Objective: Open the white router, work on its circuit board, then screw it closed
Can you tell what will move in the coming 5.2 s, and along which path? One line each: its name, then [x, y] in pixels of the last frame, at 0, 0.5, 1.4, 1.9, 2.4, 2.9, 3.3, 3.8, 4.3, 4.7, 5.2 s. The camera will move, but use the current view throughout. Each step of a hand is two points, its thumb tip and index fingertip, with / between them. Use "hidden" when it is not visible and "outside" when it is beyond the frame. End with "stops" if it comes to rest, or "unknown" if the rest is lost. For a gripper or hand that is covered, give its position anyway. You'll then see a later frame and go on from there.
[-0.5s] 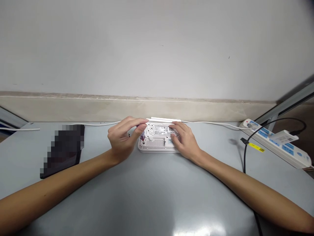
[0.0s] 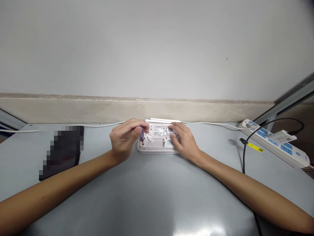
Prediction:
left hand: [142, 128]/[150, 127] [142, 127]/[148, 126] [141, 127]/[146, 124] [143, 128]/[146, 124] [139, 130]/[145, 125] [146, 132]/[147, 124] [138, 127]/[145, 123] [146, 130]/[145, 124] [145, 130]/[144, 124] [139, 132]/[146, 125] [147, 133]/[145, 126]

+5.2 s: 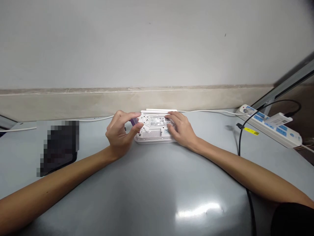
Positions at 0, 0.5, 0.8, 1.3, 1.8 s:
left hand: [142, 124]/[138, 116] [137, 121]/[135, 112] [130, 119]/[135, 112] [141, 124]/[135, 112] [140, 124]/[133, 112]

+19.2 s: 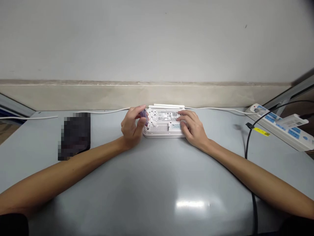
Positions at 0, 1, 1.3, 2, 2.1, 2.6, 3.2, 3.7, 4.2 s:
small purple screwdriver: [145, 117] [145, 115] [144, 113] [145, 114] [143, 115] [146, 115] [144, 114] [146, 116] [141, 109]
left hand: [145, 119]/[144, 107] [144, 115]/[144, 103] [145, 115]/[143, 104] [145, 115]/[146, 105] [148, 116]/[145, 106] [146, 115]/[145, 103] [150, 116]/[145, 103] [152, 119]/[147, 106] [150, 112]/[144, 99]

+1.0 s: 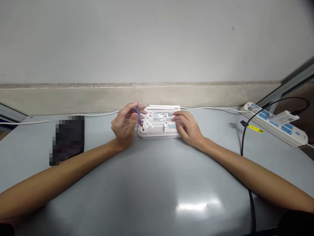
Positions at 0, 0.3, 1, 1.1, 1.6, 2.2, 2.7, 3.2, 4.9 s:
small purple screwdriver: [139, 117] [138, 115] [139, 116] [137, 117] [140, 117] [138, 116] [140, 117] [135, 111] [137, 115]
left hand: [138, 117]/[138, 104] [139, 117]/[136, 105] [140, 117]/[139, 106] [143, 118]/[139, 108] [140, 116]/[139, 105] [145, 118]/[138, 104] [147, 120]/[141, 108] [144, 114]/[137, 101] [135, 116]/[135, 104]

